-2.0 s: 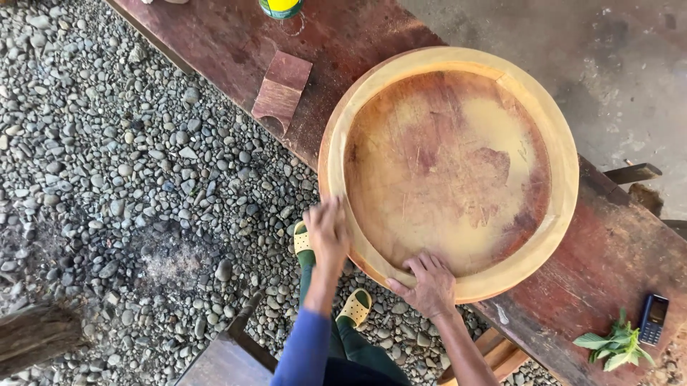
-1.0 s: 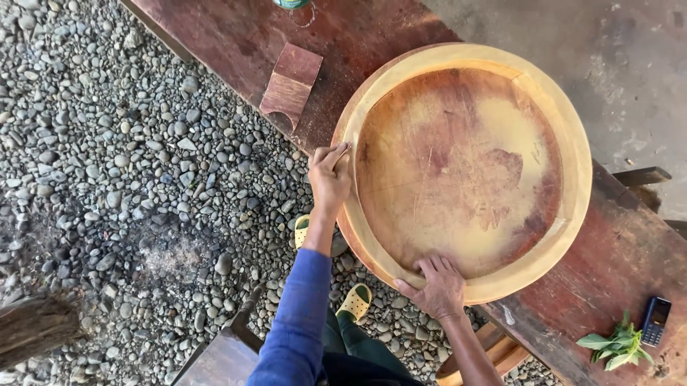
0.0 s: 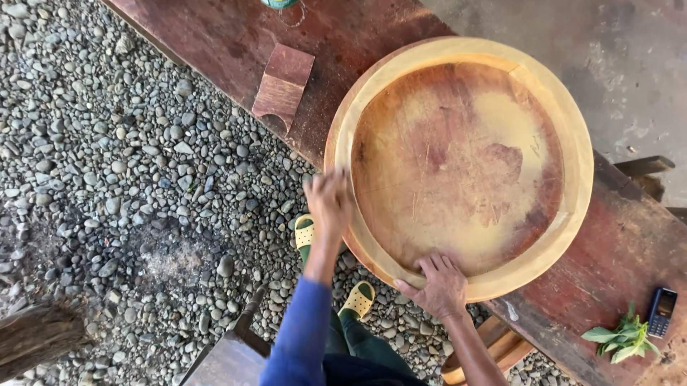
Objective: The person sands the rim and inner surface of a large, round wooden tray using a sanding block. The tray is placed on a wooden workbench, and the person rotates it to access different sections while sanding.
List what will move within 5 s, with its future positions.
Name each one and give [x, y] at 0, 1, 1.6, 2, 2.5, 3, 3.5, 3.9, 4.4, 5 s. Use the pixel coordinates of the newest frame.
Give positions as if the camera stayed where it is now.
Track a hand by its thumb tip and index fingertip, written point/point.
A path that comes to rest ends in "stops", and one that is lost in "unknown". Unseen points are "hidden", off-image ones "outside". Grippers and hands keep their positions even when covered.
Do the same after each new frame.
large round wooden tray: [459, 168] [457, 187] [449, 197] [442, 203] [436, 200] [435, 202] [438, 203] [433, 201] [434, 199] [435, 195]
small sanding block: [339, 180] [343, 207] [342, 162] [329, 155] [347, 118] [382, 95] [408, 86] [399, 91] [360, 103] [359, 98]
left hand: [340, 178]/[344, 167] [339, 215]/[351, 200] [337, 168]/[349, 157] [324, 166]/[340, 151] [339, 129]/[353, 118] [375, 106]/[392, 95] [402, 96]/[414, 89] [393, 97]/[407, 91] [352, 111]/[366, 104] [351, 107]/[364, 98]
right hand: [396, 281]/[418, 270] [400, 277]/[417, 277] [420, 283]/[428, 284] [446, 291]/[493, 297] [448, 300]/[497, 312] [448, 301]/[495, 312] [447, 303]/[496, 315] [444, 302]/[492, 313] [444, 299]/[493, 312] [446, 297]/[496, 307]

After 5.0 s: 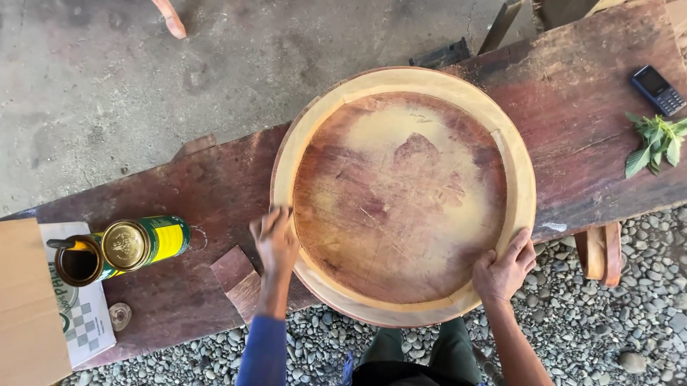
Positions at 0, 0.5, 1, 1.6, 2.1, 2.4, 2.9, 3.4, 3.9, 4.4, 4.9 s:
small sanding block: [282, 213] [283, 238] [287, 218] [285, 228] [289, 202] [287, 194] [280, 207] [277, 225] [285, 212] [291, 228] [296, 241]
left hand: [286, 223]/[285, 210] [287, 246]/[286, 231] [291, 230]/[290, 215] [289, 237]/[290, 222] [294, 211]/[293, 197] [291, 203]/[290, 188] [282, 219]/[282, 203] [283, 233]/[278, 220] [289, 220]/[286, 207] [299, 231]/[295, 222] [310, 243]/[297, 231]
right hand: [492, 256]/[532, 229] [493, 255]/[530, 229] [493, 255]/[531, 229] [493, 256]/[531, 230] [493, 256]/[532, 230] [494, 256]/[533, 229] [491, 258]/[531, 231] [495, 261]/[534, 234] [498, 258]/[539, 233] [496, 260]/[539, 234] [420, 288]/[432, 259]

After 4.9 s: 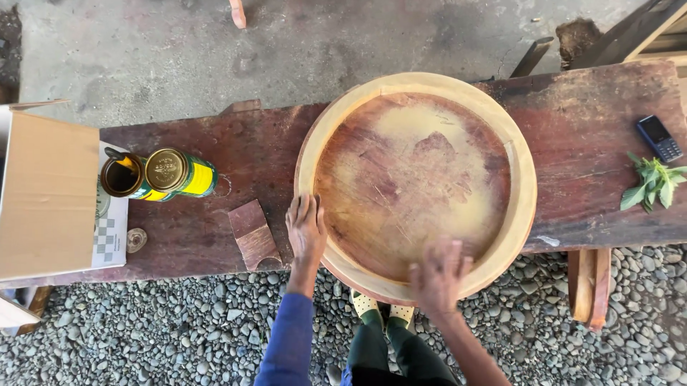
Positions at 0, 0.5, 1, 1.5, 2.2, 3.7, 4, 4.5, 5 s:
small sanding block: [310, 205] [314, 191] [320, 174] [322, 159] [329, 124] [315, 217] [330, 148] [326, 151] [324, 167]
left hand: [322, 208]/[313, 197] [327, 201]/[314, 183] [331, 187]/[322, 166] [330, 171]/[325, 152] [336, 137]/[331, 114] [323, 226]/[317, 208] [336, 161]/[335, 142] [333, 162]/[332, 143] [327, 181]/[328, 162]
right hand: [414, 266]/[429, 240] [388, 282]/[397, 260] [363, 280]/[378, 256] [369, 268]/[380, 251] [470, 262]/[511, 268] [495, 246]/[541, 239] [488, 266]/[535, 266] [482, 270]/[528, 268] [482, 274]/[527, 272]

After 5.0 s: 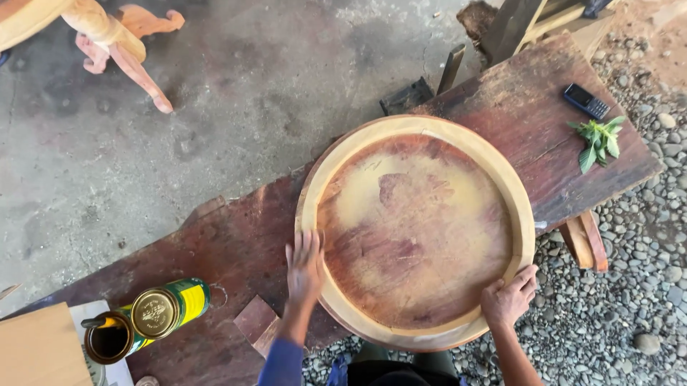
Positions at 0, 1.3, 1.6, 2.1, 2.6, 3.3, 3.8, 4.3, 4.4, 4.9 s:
small sanding block: [313, 239] [323, 182] [315, 251] [307, 228] [316, 196] [312, 232] [319, 221] [317, 204] [314, 240] [320, 183]
left hand: [322, 252]/[316, 233] [334, 193]/[329, 175] [325, 262]/[316, 245] [315, 238]/[304, 219] [325, 205]/[320, 187] [319, 243]/[315, 224] [329, 233]/[327, 215] [329, 213]/[325, 194] [320, 251]/[317, 234] [333, 194]/[327, 174]

